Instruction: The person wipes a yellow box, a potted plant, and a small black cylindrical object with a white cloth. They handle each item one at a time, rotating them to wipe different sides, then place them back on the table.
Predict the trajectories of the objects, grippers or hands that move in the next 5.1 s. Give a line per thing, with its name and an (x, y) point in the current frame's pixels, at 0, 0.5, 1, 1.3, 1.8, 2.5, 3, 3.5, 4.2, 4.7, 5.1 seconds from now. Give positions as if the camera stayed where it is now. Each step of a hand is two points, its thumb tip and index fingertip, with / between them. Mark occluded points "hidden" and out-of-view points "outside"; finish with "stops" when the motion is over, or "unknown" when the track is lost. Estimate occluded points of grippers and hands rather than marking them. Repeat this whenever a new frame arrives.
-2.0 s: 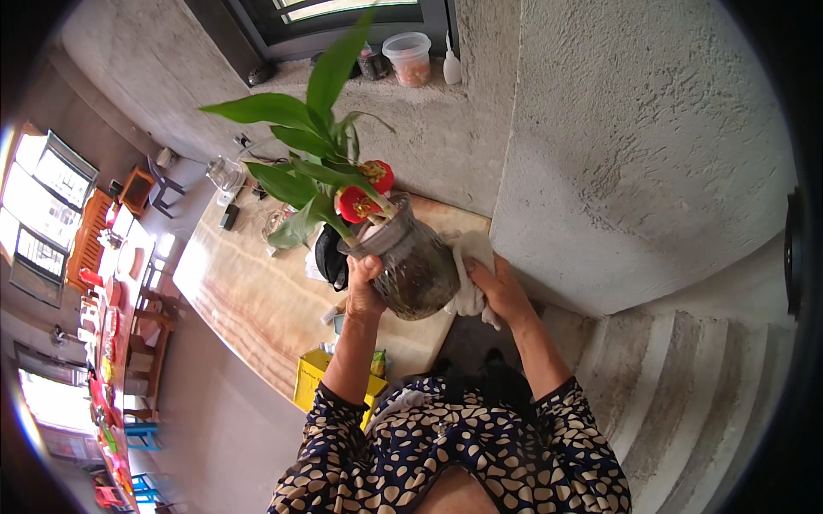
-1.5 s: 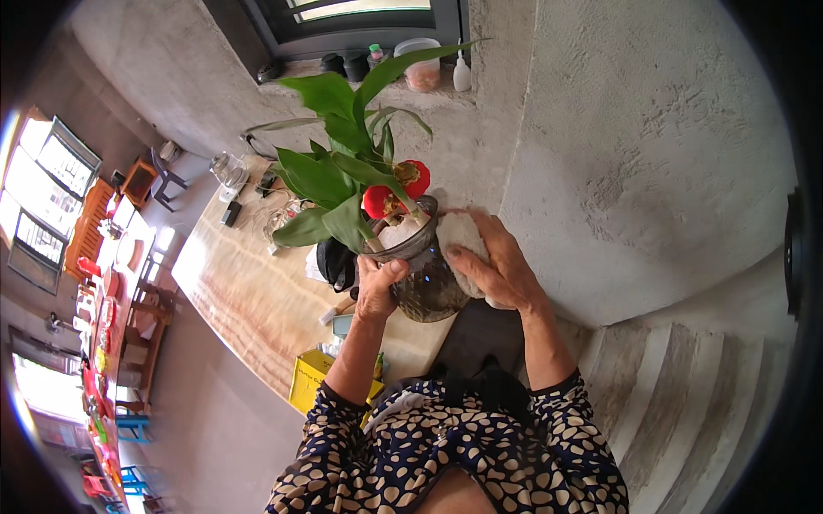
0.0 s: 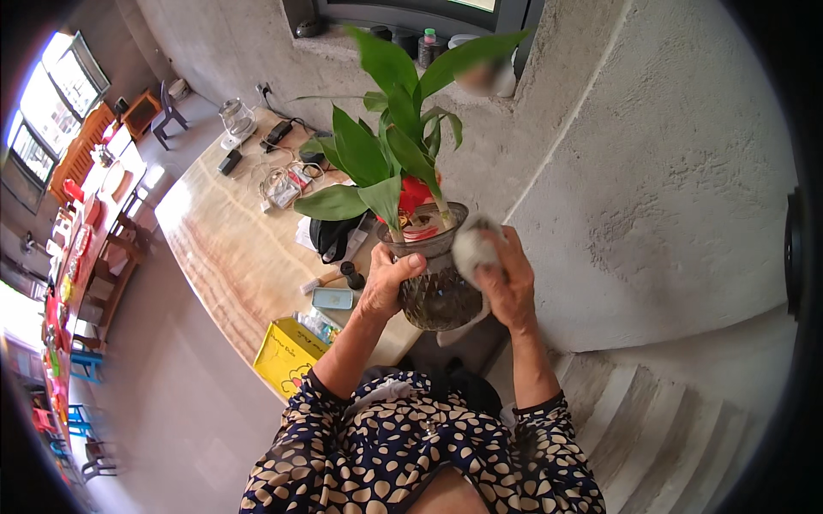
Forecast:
glass vase with green plant: (435, 272) (417, 236) (440, 270) (442, 261) (436, 272) (419, 242) (431, 246) (431, 225) (430, 223) (398, 213) (374, 221)
white cloth: (473, 253) (435, 258) (487, 274) (484, 260) (481, 270) (475, 244) (480, 245) (436, 306) (454, 274) (460, 250) (410, 213)
left hand: (420, 257)/(430, 231) (424, 253)/(420, 228) (415, 263)/(423, 222) (426, 253)/(416, 215) (413, 279)/(407, 225) (386, 235)/(397, 203) (386, 238)/(406, 204) (395, 226)/(395, 205) (408, 223)/(386, 206) (384, 214)/(358, 190) (372, 230)/(352, 200)
right hand: (473, 266)/(474, 236) (438, 288)/(438, 254) (497, 240)/(480, 226) (490, 251)/(479, 232) (489, 236)/(469, 225) (488, 246)/(478, 221) (502, 219)/(476, 204) (469, 239)/(444, 225) (490, 244)/(473, 225) (444, 272)/(455, 246) (410, 208)/(410, 188)

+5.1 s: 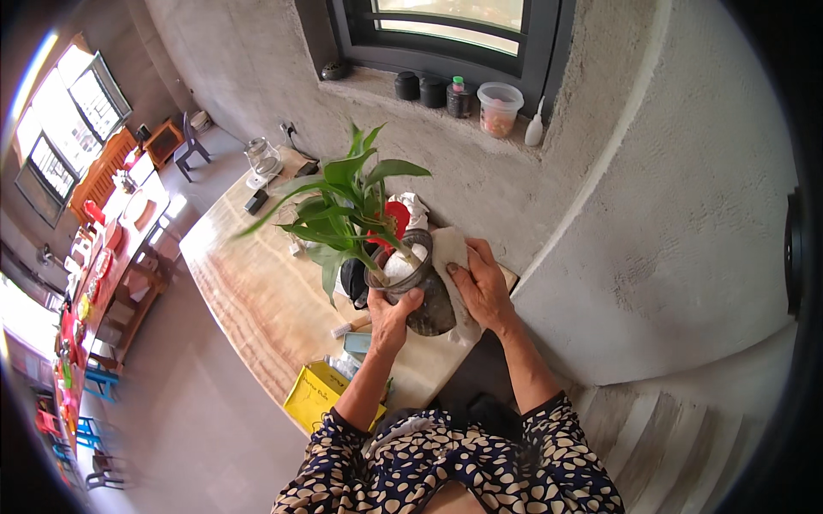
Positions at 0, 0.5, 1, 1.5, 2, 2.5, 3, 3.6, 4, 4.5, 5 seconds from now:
glass vase with green plant: (417, 280) (418, 266) (376, 153) (366, 78) (376, 72) stops
white cloth: (451, 272) (465, 302) (470, 283) (512, 278) (499, 279) (500, 286) (498, 281) (486, 172) (478, 209) (471, 230) (478, 271)
small black cylindrical canister: (406, 86) (406, 86) (406, 86) (406, 86) (406, 86) (406, 86) (402, 88) (432, 175) (457, 209) (451, 222) (461, 273)
left hand: (415, 290)/(392, 257) (397, 276)/(384, 240) (371, 147)/(349, 148) (377, 74)/(344, 72) (387, 70)/(348, 64) (380, 74)/(342, 74) (417, 99)/(390, 87) (456, 189)/(424, 167) (481, 226)/(452, 195) (484, 251)/(453, 213) (482, 283)/(455, 243)
right hand: (452, 268)/(451, 247) (448, 256)/(427, 257) (464, 263)/(453, 268) (510, 271)/(507, 272) (508, 281)/(503, 280) (507, 291)/(507, 288) (503, 280)/(502, 276) (494, 169)/(489, 158) (466, 178)/(457, 182) (469, 257)/(467, 234) (462, 240)/(458, 222)

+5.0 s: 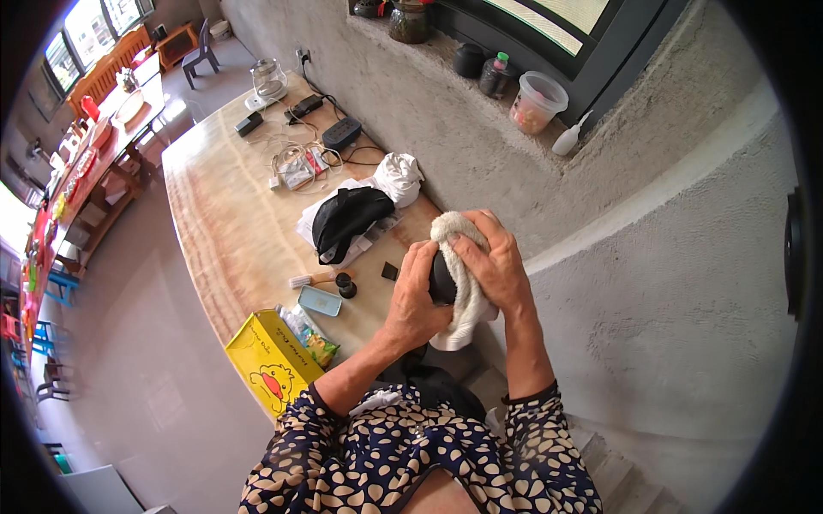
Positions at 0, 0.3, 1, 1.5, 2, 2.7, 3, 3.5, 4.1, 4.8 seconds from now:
white cloth: (460, 280) (430, 274) (435, 302) (432, 319) (455, 306) (447, 322) (461, 311) (454, 300) (475, 291) (427, 312)
small black cylindrical canister: (441, 278) (411, 274) (396, 311) (402, 325) (420, 314) (440, 349) (434, 324) (422, 308) (385, 285) (395, 302)
left hand: (460, 292)/(444, 240) (434, 290)/(418, 247) (427, 337)/(407, 279) (421, 350)/(400, 293) (429, 323)/(426, 283) (457, 363)/(441, 283) (440, 340)/(421, 277) (412, 314)/(415, 284) (374, 285)/(374, 265) (389, 307)/(387, 275)
right hand: (453, 240)/(455, 217) (425, 273)/(442, 227) (422, 319)/(437, 275) (435, 291)/(423, 271) (452, 325)/(467, 292) (476, 346)/(454, 333) (476, 328)/(463, 304) (462, 292)/(460, 266) (475, 270)/(507, 246) (414, 316)/(421, 270)

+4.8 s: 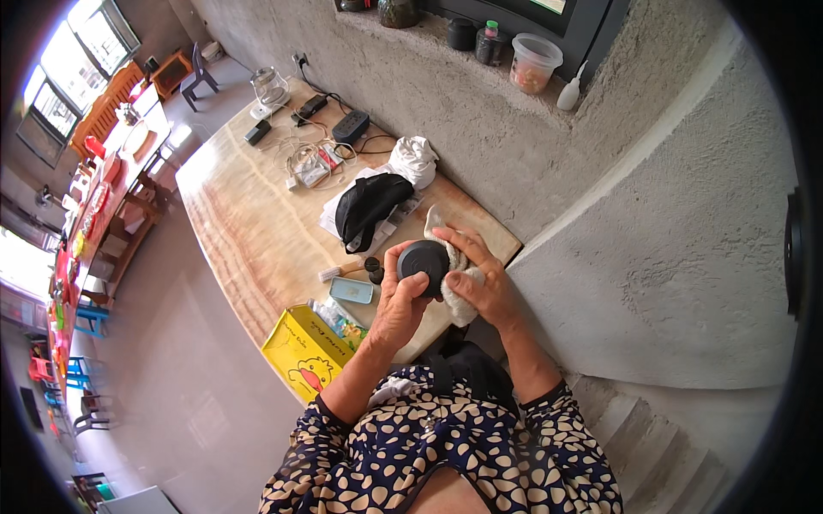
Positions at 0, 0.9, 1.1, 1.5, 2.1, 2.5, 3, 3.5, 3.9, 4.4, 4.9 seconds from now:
white cloth: (457, 272) (470, 288) (447, 280) (468, 300) (446, 269) (466, 292) (445, 277) (479, 278) (463, 281) (490, 293) (446, 284)
small black cylindrical canister: (423, 267) (429, 283) (419, 274) (439, 309) (420, 285) (435, 284) (420, 290) (422, 256) (431, 274) (422, 278) (418, 292)
left hand: (418, 274)/(413, 244) (423, 284)/(422, 255) (410, 271)/(412, 251) (466, 332)/(441, 263) (439, 305)/(419, 243) (446, 303)/(444, 251) (439, 310)/(412, 240) (406, 261)/(421, 241) (432, 282)/(429, 253) (412, 284)/(419, 260) (431, 305)/(425, 257)
right hand: (444, 278)/(445, 231) (458, 262)/(436, 248) (456, 280)/(439, 256) (474, 305)/(454, 295) (459, 300)/(439, 283) (474, 288)/(458, 274) (443, 269)/(421, 261) (491, 272)/(493, 250) (467, 283)/(468, 254) (522, 254)/(512, 243) (459, 274)/(449, 256)

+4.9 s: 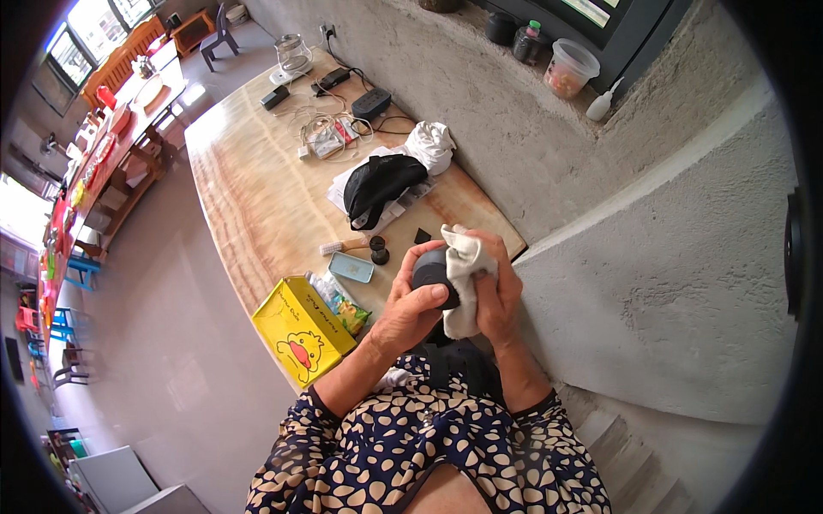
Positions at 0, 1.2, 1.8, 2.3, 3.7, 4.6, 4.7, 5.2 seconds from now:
white cloth: (463, 272) (482, 300) (475, 296) (468, 293) (424, 271) (421, 247) (432, 256) (447, 261)
small black cylindrical canister: (433, 276) (450, 296) (448, 279) (442, 281) (400, 265) (403, 269) (405, 271) (410, 239)
left hand: (446, 291)/(443, 242) (471, 320)/(463, 252) (461, 297)/(445, 254) (455, 291)/(441, 252) (391, 249)/(403, 239) (371, 250)/(398, 236) (375, 247)/(404, 233) (381, 234)/(402, 216)
right hand: (478, 264)/(471, 244) (470, 286)/(465, 265) (475, 263)/(470, 252) (464, 247)/(460, 247) (415, 288)/(430, 245) (424, 274)/(420, 242) (430, 281)/(424, 254) (433, 202)/(415, 194)

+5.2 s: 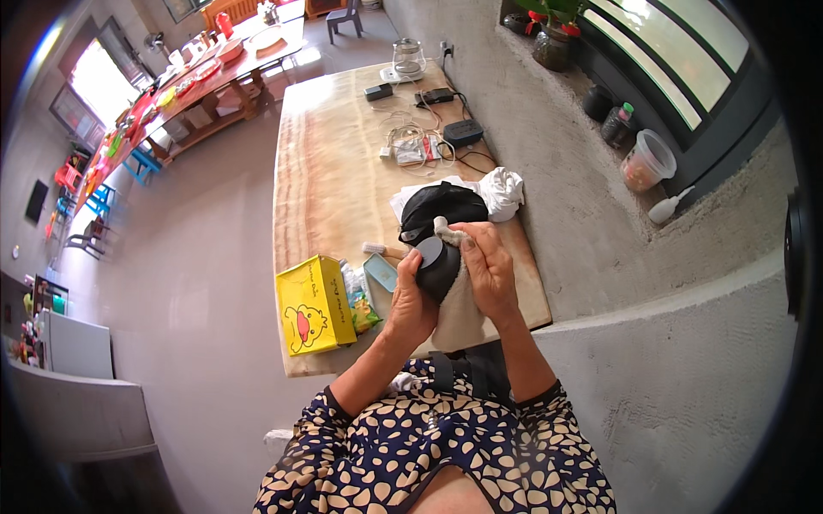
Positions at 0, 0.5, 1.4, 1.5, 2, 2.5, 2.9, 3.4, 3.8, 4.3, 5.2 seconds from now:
white cloth: (459, 298) (450, 268) (429, 270) (429, 274) (447, 297) (432, 282) (464, 318) (443, 272) (449, 307) (439, 292) (458, 286)
small black cylindrical canister: (436, 266) (426, 256) (416, 248) (419, 252) (422, 264) (425, 258) (435, 290) (419, 278) (424, 275) (420, 283) (436, 284)
left hand: (413, 251)/(438, 243) (400, 246)/(436, 240) (382, 246)/(417, 245) (384, 244)/(421, 245) (394, 245)/(422, 239) (395, 249)/(426, 251) (422, 276)/(434, 259) (406, 262)/(424, 254) (397, 258)/(422, 248) (392, 257)/(421, 254) (459, 313)/(441, 256)
right hand: (468, 241)/(456, 228) (441, 289)/(439, 269) (416, 295)/(406, 275) (418, 299)/(412, 280) (458, 241)/(446, 229) (429, 297)/(423, 279) (460, 258)/(444, 250) (440, 292)/(443, 265) (470, 269)/(468, 252) (443, 275)/(441, 253) (458, 283)/(454, 257)

